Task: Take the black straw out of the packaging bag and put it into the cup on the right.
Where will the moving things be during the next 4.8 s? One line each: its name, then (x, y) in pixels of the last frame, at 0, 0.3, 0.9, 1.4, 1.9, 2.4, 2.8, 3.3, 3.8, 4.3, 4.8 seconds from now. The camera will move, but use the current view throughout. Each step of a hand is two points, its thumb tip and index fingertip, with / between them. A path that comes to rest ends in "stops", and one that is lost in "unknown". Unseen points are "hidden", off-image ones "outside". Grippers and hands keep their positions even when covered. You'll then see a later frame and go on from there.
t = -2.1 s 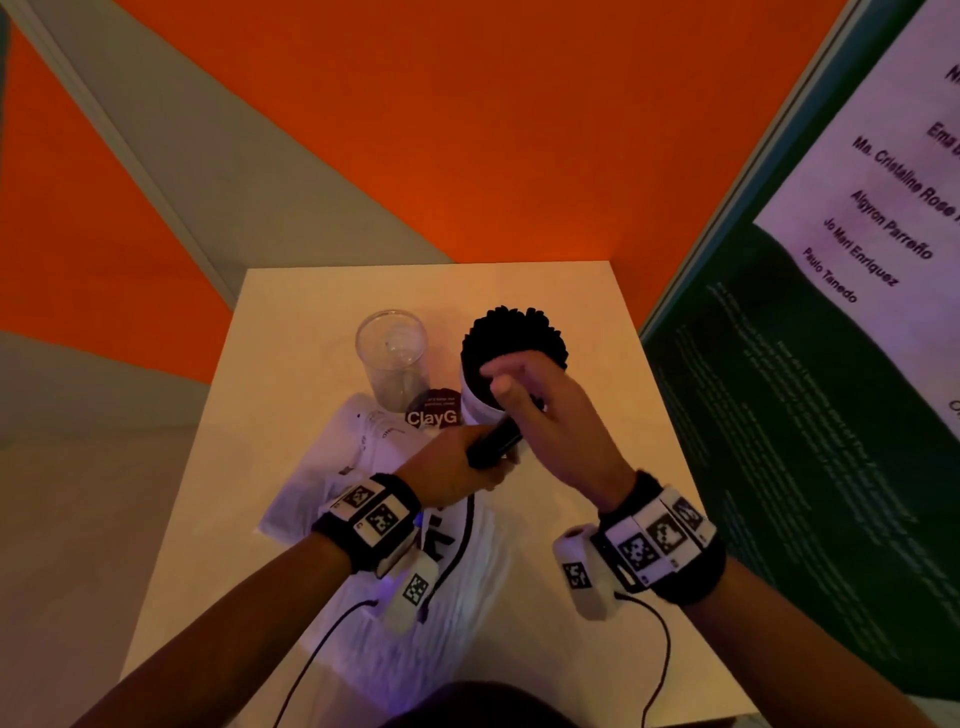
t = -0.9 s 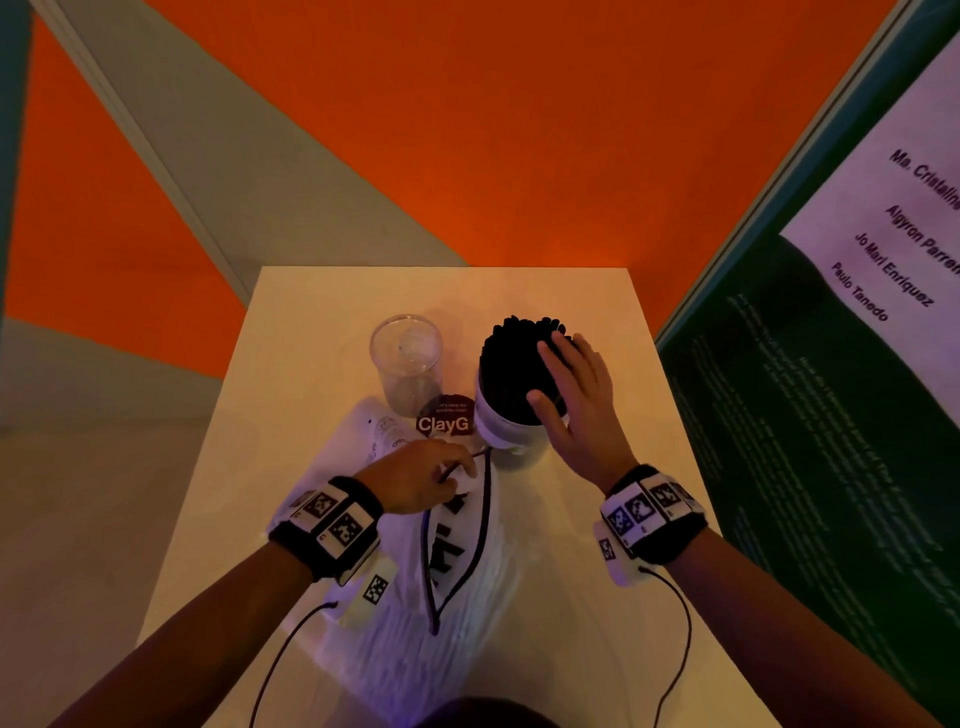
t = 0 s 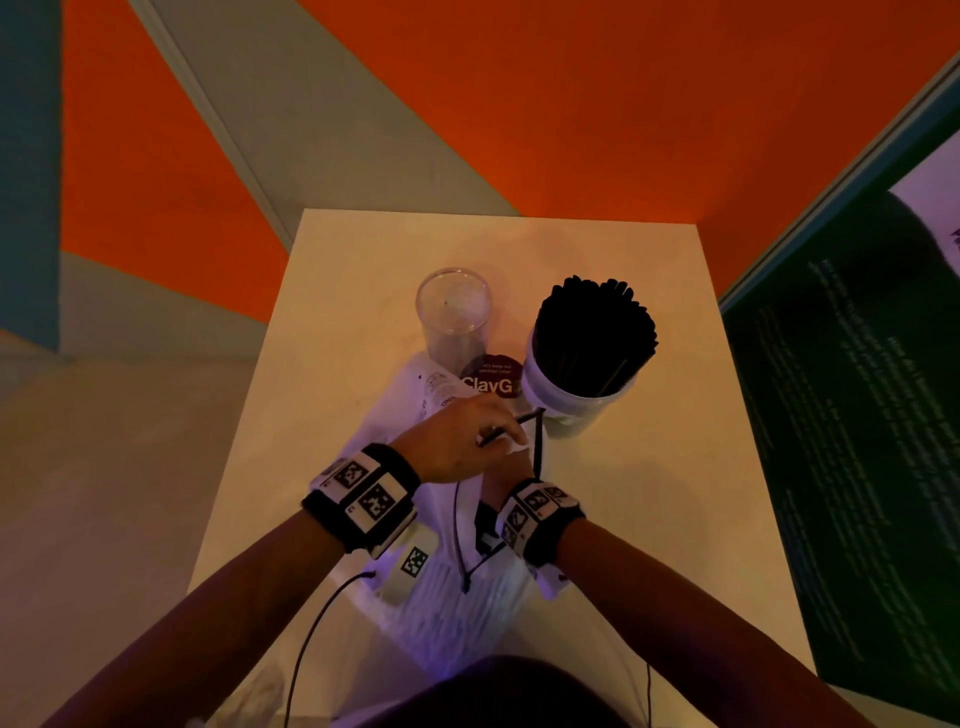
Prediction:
bunch of black straws: hidden hidden hidden (611, 475) (598, 409) (690, 301) hidden hidden hidden hidden hidden
left hand: (513, 442)/(523, 441) (519, 448)/(528, 445) (518, 451)/(528, 449) (604, 512)/(611, 446) (591, 433)/(597, 434) (566, 422)/(546, 346) (509, 454)/(520, 438) (503, 449)/(515, 446) (510, 452)/(526, 452) (521, 467)/(532, 452) (608, 506)/(615, 440)

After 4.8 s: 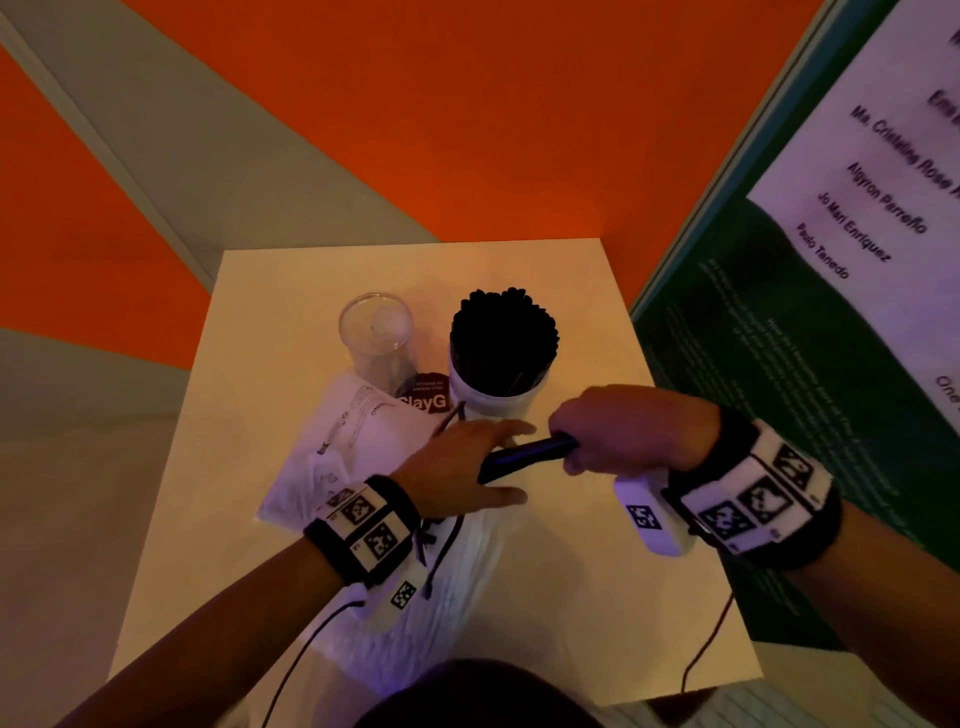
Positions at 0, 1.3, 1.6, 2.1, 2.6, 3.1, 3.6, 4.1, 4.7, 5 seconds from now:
bunch of black straws: hidden hidden hidden hidden hidden (472, 486) (525, 436) (513, 369) hidden hidden
left hand: (529, 491)/(532, 431) (453, 454)/(457, 405) (429, 451)/(448, 424) (439, 450)/(454, 426) (441, 452)/(458, 427) (467, 473)/(465, 439) (509, 454)/(520, 456) (526, 416)/(529, 401) (494, 405)/(442, 321) (494, 401)/(439, 311)
right hand: (562, 462)/(565, 451) (504, 355)/(500, 326) (491, 394)/(473, 385) unknown

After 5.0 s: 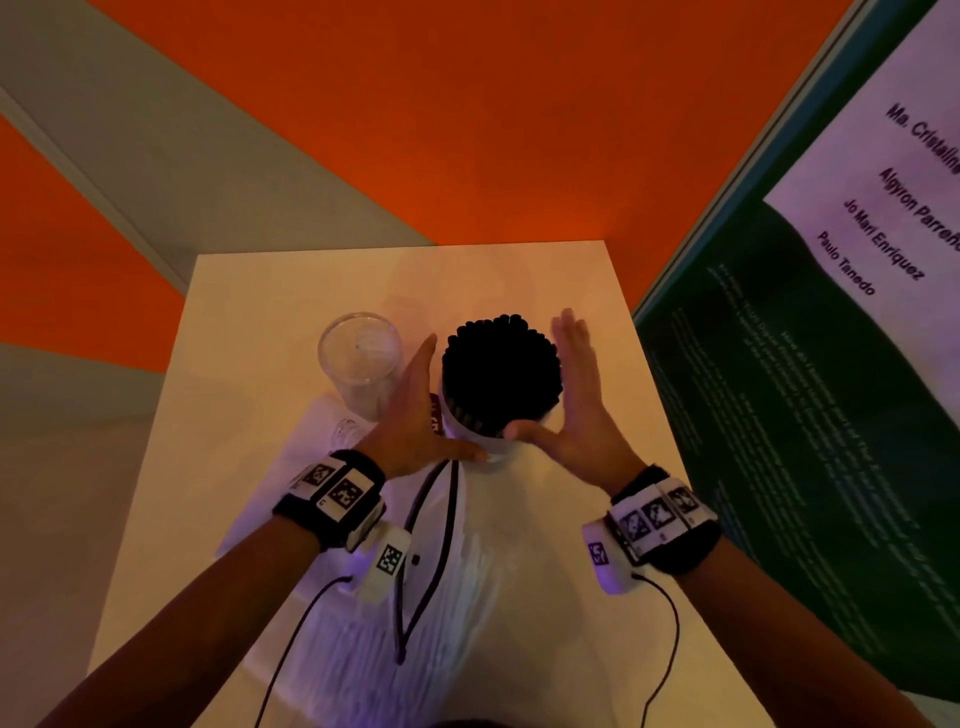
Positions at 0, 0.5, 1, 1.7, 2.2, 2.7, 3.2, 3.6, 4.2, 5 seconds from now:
frosted bag with black zipper: (333, 503) (333, 503) (333, 503) (333, 503) (348, 560) (336, 593) (317, 582) (317, 582) (317, 582) (333, 558)
bunch of black straws: hidden hidden hidden hidden hidden hidden (490, 535) (509, 462) (542, 355) hidden
left hand: (488, 447)/(427, 339) (492, 411)/(456, 316) (490, 412)/(458, 313) (441, 489)/(422, 405) (421, 521)/(434, 463) (421, 526)/(437, 481) (482, 570)/(481, 477) (502, 482)/(511, 492) (486, 484)/(448, 390) (419, 490)/(434, 458)
right hand: (508, 420)/(553, 322) (505, 402)/(524, 317) (500, 409)/(519, 321) (529, 527)/(528, 505) (396, 549)/(402, 504) (400, 573)/(388, 559) (534, 547)/(545, 533) (506, 417)/(492, 401) (536, 310)/(546, 268) (450, 508)/(429, 522)

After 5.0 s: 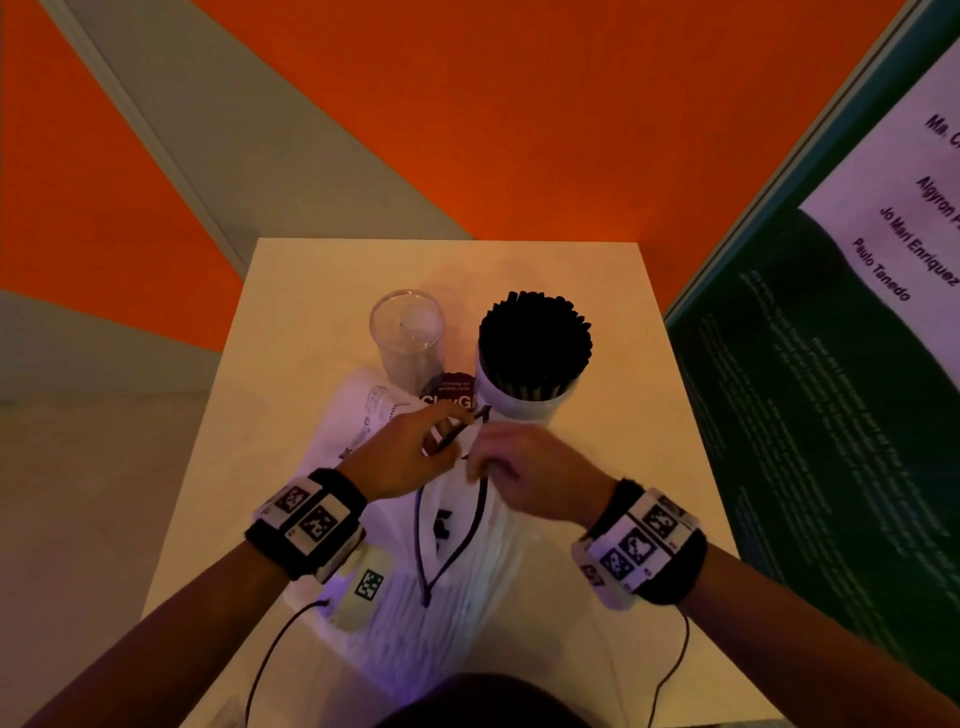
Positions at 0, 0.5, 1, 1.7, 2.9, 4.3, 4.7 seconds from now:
frosted bag with black zipper: (393, 477) (385, 478) (388, 477) (390, 483) (369, 460) (388, 480) (374, 488)
bunch of black straws: hidden hidden hidden (524, 477) (584, 294) hidden hidden
left hand: (461, 443)/(475, 417) (468, 449)/(484, 423) (474, 452)/(491, 428) (501, 480)/(503, 433) (507, 420)/(494, 377) (455, 435)/(470, 420) (470, 450)/(479, 438)

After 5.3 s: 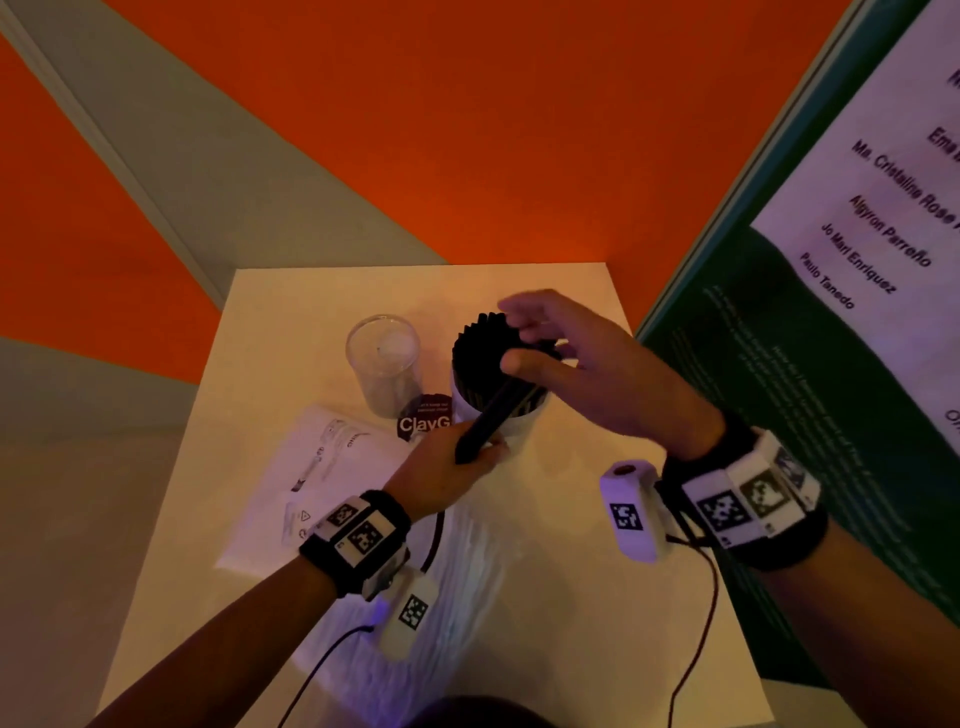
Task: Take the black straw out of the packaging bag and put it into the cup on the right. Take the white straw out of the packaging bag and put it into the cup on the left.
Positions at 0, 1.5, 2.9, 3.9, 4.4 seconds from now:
white-banded cup of black straws: (492, 375) (492, 375) (542, 378) (583, 386) (588, 386)
frosted bag with black zipper: (322, 495) (322, 495) (335, 488) (595, 498) (595, 498)
clear bag of white straws: (408, 627) (408, 627) (408, 627) (408, 627) (357, 587)
left hand: (504, 443)/(495, 455) (497, 424)/(440, 334) (440, 462)/(420, 448) (482, 484)/(488, 452) (362, 481)/(367, 473)
right hand: (501, 359)/(493, 311) (514, 394)/(550, 312) (543, 427)/(574, 354) (580, 442)/(619, 366) (480, 452)/(483, 425)

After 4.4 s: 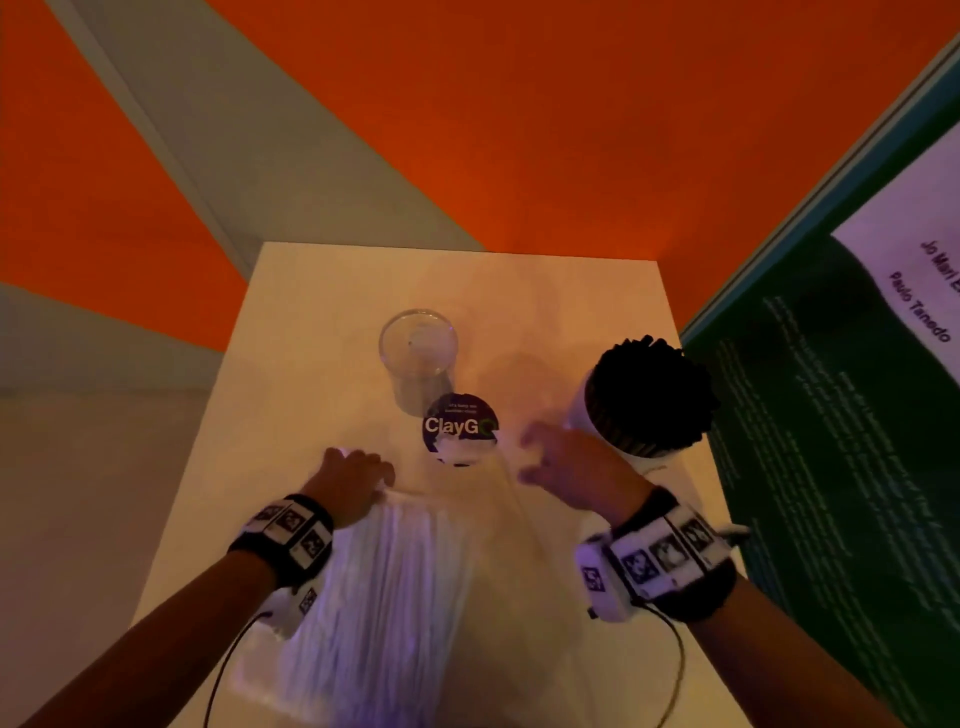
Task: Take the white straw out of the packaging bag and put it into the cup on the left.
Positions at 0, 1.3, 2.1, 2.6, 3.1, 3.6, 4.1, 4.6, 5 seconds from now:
empty clear plastic cup: (420, 359) (420, 359) (420, 359) (420, 359) (456, 427) (459, 419) stops
clear bag of white straws: (375, 600) outside outside (208, 654) (285, 616) (327, 579) (353, 559) (369, 560) (367, 563)
bunch of white straws: hidden hidden hidden hidden hidden hidden hidden (489, 510) (520, 485)
left hand: (385, 485)/(390, 476) (452, 542)/(452, 534) (314, 495)/(282, 462) (244, 479)/(240, 497) (360, 534)/(384, 539) (416, 536)/(435, 518) (428, 529)/(446, 510) (472, 541)/(476, 480) (517, 497)/(517, 488)
right hand: (517, 476)/(521, 443) (451, 536)/(474, 513) (454, 527)/(450, 530) (310, 512)/(300, 512) (467, 476)/(460, 422) (413, 549)/(403, 526) (415, 536)/(411, 511) (523, 512)/(518, 502) (550, 480)/(543, 470)

